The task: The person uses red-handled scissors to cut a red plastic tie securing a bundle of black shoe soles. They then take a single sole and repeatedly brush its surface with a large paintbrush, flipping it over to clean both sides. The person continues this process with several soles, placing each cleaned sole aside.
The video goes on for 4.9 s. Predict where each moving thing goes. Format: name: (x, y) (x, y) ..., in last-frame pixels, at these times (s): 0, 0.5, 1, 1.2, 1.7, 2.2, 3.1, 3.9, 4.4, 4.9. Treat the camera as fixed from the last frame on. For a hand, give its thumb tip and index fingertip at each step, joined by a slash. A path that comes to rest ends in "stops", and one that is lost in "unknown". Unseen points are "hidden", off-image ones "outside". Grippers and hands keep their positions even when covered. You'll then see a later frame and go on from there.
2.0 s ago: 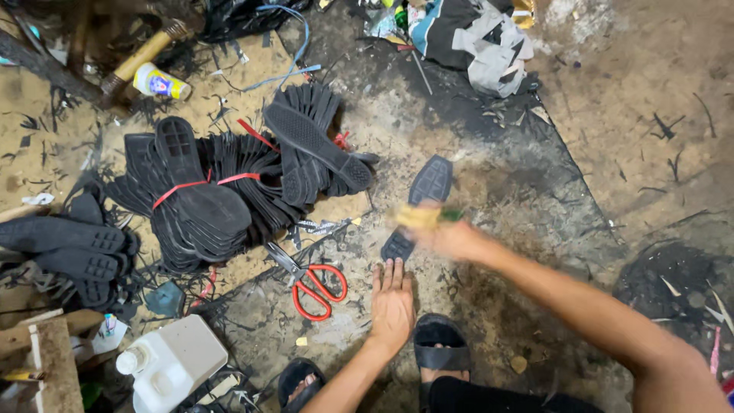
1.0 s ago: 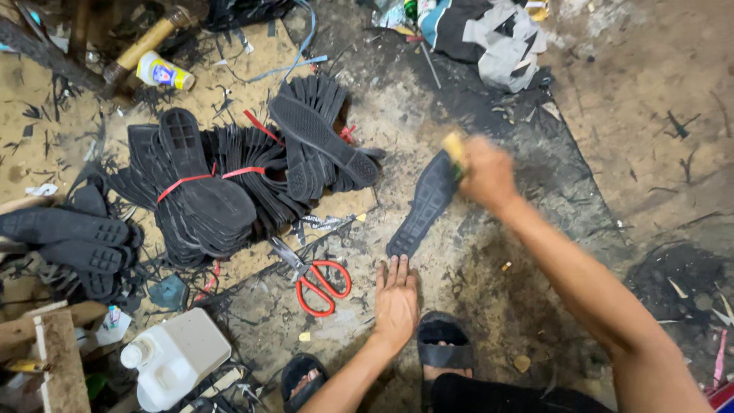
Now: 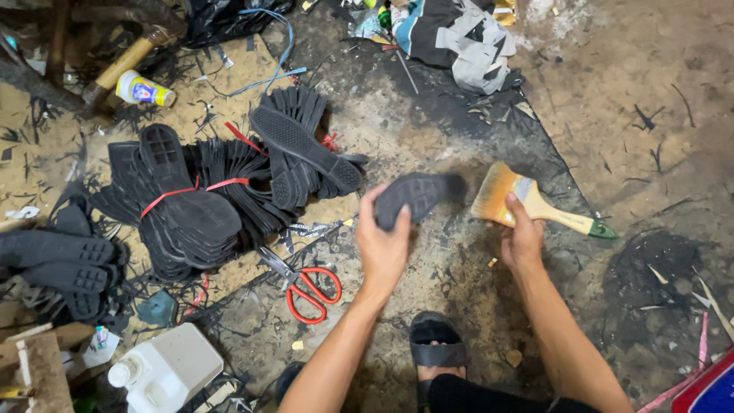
large paintbrush with green-tipped wooden handle: (532, 204) (442, 153) (423, 165) (427, 173) (475, 118) (539, 193) (556, 189) (476, 198) (395, 202) (434, 181)
black rubber shoe sole: (417, 195) (408, 205) (407, 206) (407, 207) (410, 205) (377, 192) (230, 117) (397, 218) (392, 228) (389, 230)
left hand: (406, 213)/(388, 195) (403, 283)/(399, 261) (402, 285)/(399, 259) (403, 288)/(400, 260) (405, 271)/(398, 253) (360, 193)/(355, 177) (241, 201)/(220, 179) (383, 259)/(377, 244) (381, 269)/(381, 258) (378, 266)/(377, 254)
right hand: (510, 189)/(511, 179) (422, 175)/(429, 169) (416, 185)/(418, 177) (413, 192)/(408, 181) (445, 141)/(454, 146) (511, 186)/(519, 177) (533, 181)/(547, 167) (446, 206)/(455, 191) (399, 197)/(406, 185) (429, 184)/(431, 169)

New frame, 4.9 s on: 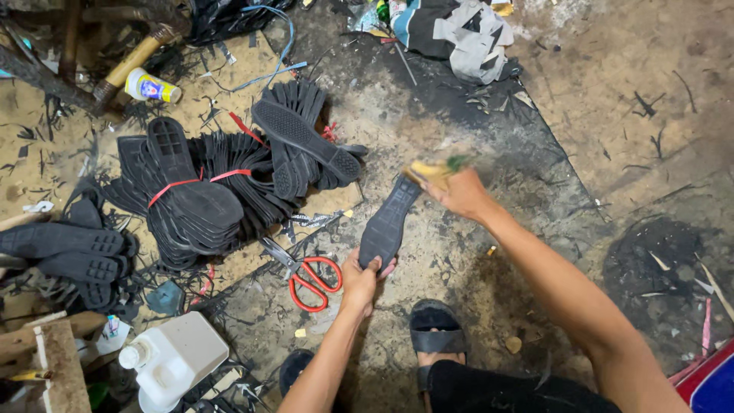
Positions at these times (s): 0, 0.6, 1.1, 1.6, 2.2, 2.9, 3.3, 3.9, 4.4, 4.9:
large paintbrush with green-tipped wooden handle: (434, 171) (499, 162) (539, 161) (475, 187) (531, 178) (406, 237) (428, 175) (402, 235) (445, 156) (464, 137)
black rubber shoe sole: (390, 221) (371, 209) (382, 200) (371, 240) (424, 197) (415, 201) (413, 204) (417, 199) (411, 209) (413, 205)
left hand: (380, 257)/(379, 245) (351, 228)/(349, 218) (382, 243)/(382, 212) (374, 248)/(368, 222) (420, 255)/(395, 221) (405, 291)/(400, 261) (403, 293)/(400, 259) (400, 300)/(399, 261) (398, 294)/(399, 260) (399, 293)/(399, 260)
right hand: (429, 174)/(431, 159) (470, 160)/(482, 150) (512, 156)/(522, 142) (449, 193)/(462, 177) (504, 164)/(514, 158) (403, 231)/(412, 222) (417, 197)/(418, 192) (399, 229)/(390, 210) (435, 169)/(444, 165) (446, 154)/(449, 158)

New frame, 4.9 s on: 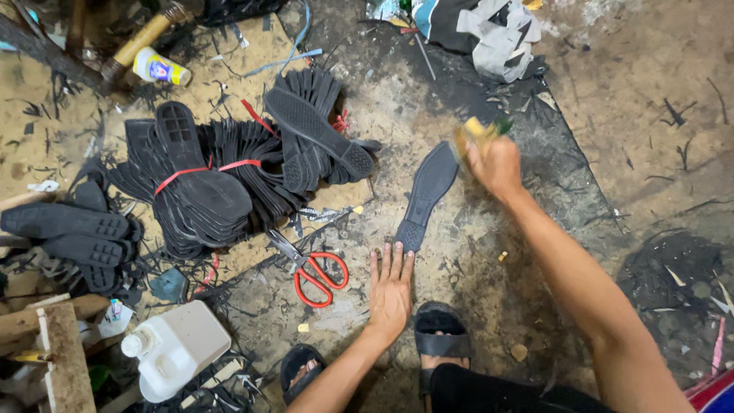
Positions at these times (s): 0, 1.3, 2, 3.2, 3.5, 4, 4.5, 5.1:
large paintbrush with green-tipped wooden handle: (479, 134) (467, 181) (514, 187) (484, 216) (490, 214) (478, 214) (417, 193) (433, 121)
black rubber shoe sole: (425, 198) (426, 193) (313, 176) (102, 210) stops
black rubber shoe sole: (318, 131) (318, 131) (318, 131) (330, 124) (402, 126) (416, 201) stops
left hand: (406, 283)/(408, 251) (417, 240)/(406, 219) (277, 208)/(280, 182) (367, 147)/(372, 122) (365, 121)/(358, 114) (406, 259)/(388, 242) (402, 267)/(404, 251) (402, 277)/(400, 250)
right hand: (460, 150)/(463, 154) (449, 181)/(463, 154) (484, 183)/(495, 174) (461, 225)/(471, 222) (472, 221)/(486, 217) (447, 219)/(453, 213) (410, 206)/(405, 191) (428, 147)/(440, 146)

